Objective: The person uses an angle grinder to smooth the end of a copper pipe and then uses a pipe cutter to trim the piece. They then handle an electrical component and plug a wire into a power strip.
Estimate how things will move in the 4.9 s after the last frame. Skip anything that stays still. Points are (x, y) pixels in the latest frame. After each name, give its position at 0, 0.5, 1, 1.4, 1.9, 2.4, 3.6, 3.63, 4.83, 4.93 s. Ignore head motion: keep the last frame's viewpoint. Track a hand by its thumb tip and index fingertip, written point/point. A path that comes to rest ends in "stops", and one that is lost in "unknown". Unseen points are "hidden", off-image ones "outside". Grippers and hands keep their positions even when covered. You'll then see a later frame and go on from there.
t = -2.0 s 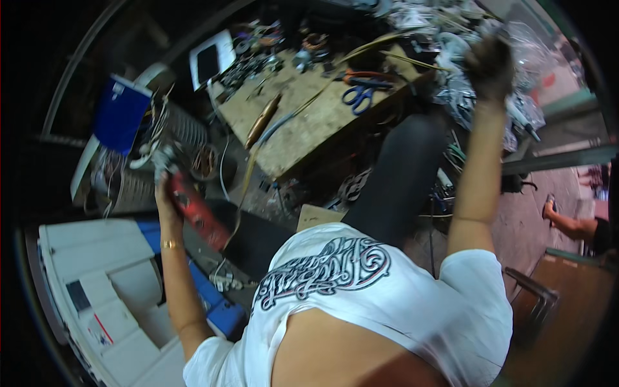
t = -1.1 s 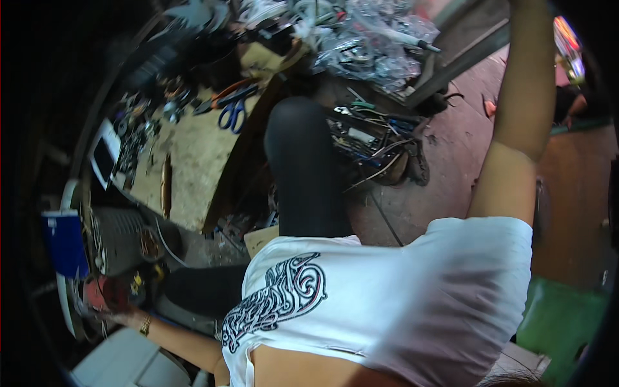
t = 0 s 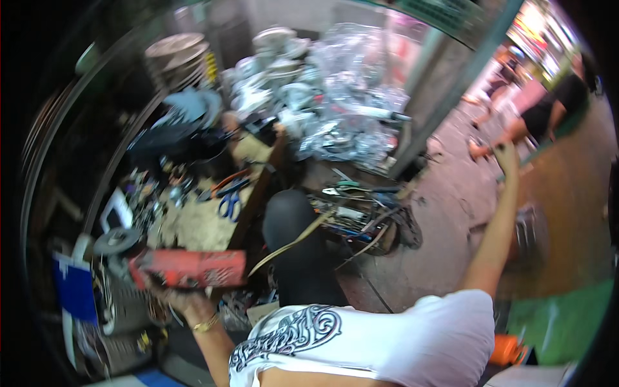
red angle grinder: (178, 268) (201, 283) (196, 286) (191, 280) (178, 267) (164, 244) (169, 256) stops
yellowish power cord with plug: (327, 215) (303, 263) (297, 266) (216, 302) stops
left hand: (140, 277)/(145, 256) (178, 288)/(187, 268) (181, 289)/(186, 276) (183, 277)/(177, 277) (182, 268)/(177, 268) (212, 275)/(193, 269) (220, 282)/(197, 283) (220, 282)/(197, 283) (220, 285)/(204, 278) (220, 285)/(204, 278)
right hand: (487, 152)/(489, 151) (263, 121)/(263, 104) (245, 128)/(247, 107) (249, 141)/(252, 119) (199, 283)/(179, 248) (161, 259)/(158, 235) (163, 269)/(167, 259) (163, 270)/(168, 261) (167, 276)/(165, 257) (167, 276)/(165, 258)

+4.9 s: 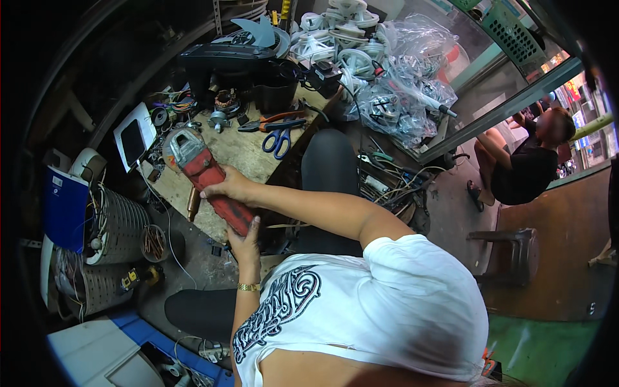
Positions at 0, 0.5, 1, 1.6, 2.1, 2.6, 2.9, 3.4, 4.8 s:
red angle grinder: (208, 180) (209, 178) (211, 178) (209, 174) (217, 167) (228, 164) (229, 169) (219, 169) (195, 170)
left hand: (258, 219)/(238, 210) (258, 220)/(240, 209) (260, 219)/(242, 209) (256, 209)/(242, 207) (270, 219)/(264, 211) (196, 212)/(181, 210) (199, 211)/(186, 213) (200, 221)/(185, 225) (242, 227)/(223, 207)
right hand: (202, 198)/(202, 179) (204, 196)/(204, 178) (204, 195)/(204, 176) (202, 192)/(203, 179) (209, 183)/(210, 171) (228, 183)/(224, 163) (234, 191)/(229, 164) (223, 195)/(219, 164) (189, 188)/(188, 166)

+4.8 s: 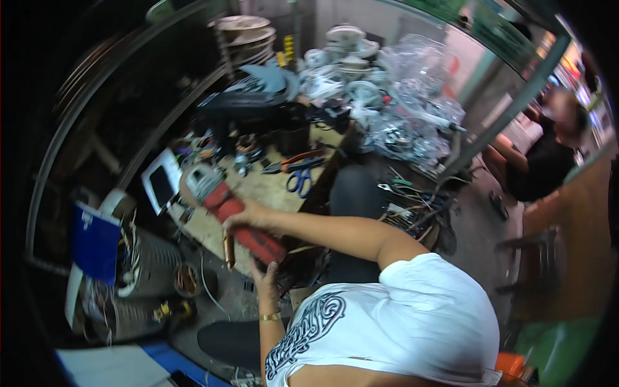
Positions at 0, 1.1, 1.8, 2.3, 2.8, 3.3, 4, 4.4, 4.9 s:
red angle grinder: (229, 211) (226, 212) (227, 212) (231, 211) (235, 207) (240, 205) (249, 203) (254, 204) (257, 222)
left hand: (276, 262)/(257, 244) (277, 248)/(254, 236) (280, 249)/(251, 239) (281, 249)/(260, 238) (284, 245)/(263, 233) (291, 242)/(268, 229) (295, 248)/(302, 253) (235, 259)/(218, 266) (238, 254)/(225, 258)
right hand: (225, 227)/(223, 207) (227, 238)/(223, 217) (232, 241)/(225, 216) (234, 237)/(229, 214) (234, 229)/(232, 214) (240, 226)/(237, 217) (246, 225)/(242, 206) (262, 223)/(250, 200) (275, 236)/(259, 202)

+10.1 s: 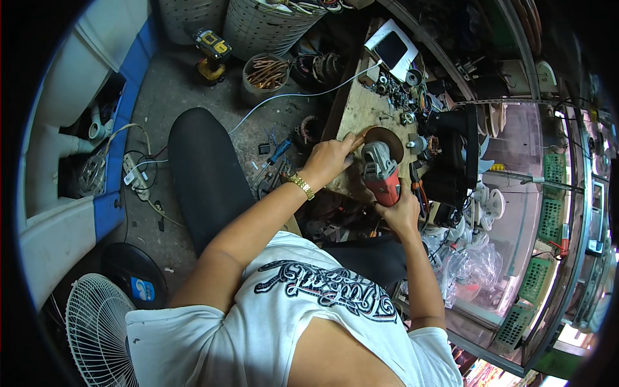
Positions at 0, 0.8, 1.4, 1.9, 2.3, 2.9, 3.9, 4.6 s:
copper pipe piece: (357, 140) (356, 141) (357, 139) (359, 143) (361, 147) (364, 145) (367, 142) (371, 143)

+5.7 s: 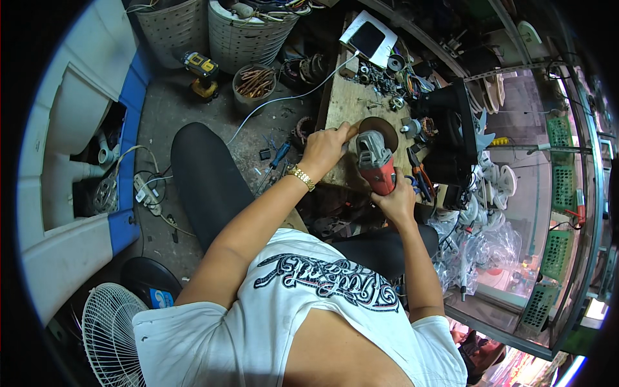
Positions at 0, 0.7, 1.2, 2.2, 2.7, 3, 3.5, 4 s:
red angle grinder: (376, 166) (383, 166) (375, 171) (375, 168) (423, 149) (424, 142) (416, 138) (411, 146)
copper pipe piece: (353, 131) (349, 132) (346, 136) (347, 132) (341, 127) stops
left hand: (345, 148)/(345, 129) (343, 146)/(332, 133) (337, 152)/(332, 136) (340, 150)/(337, 134) (387, 216)/(389, 186) (384, 203)/(390, 179) (402, 200)/(396, 172) (396, 202)/(393, 181)
right hand: (374, 196)/(397, 170) (378, 195)/(401, 171) (374, 198)/(396, 171) (374, 197)/(396, 170) (411, 156)/(416, 142) (425, 147)/(426, 132) (406, 148)/(413, 132) (410, 177)/(421, 140)

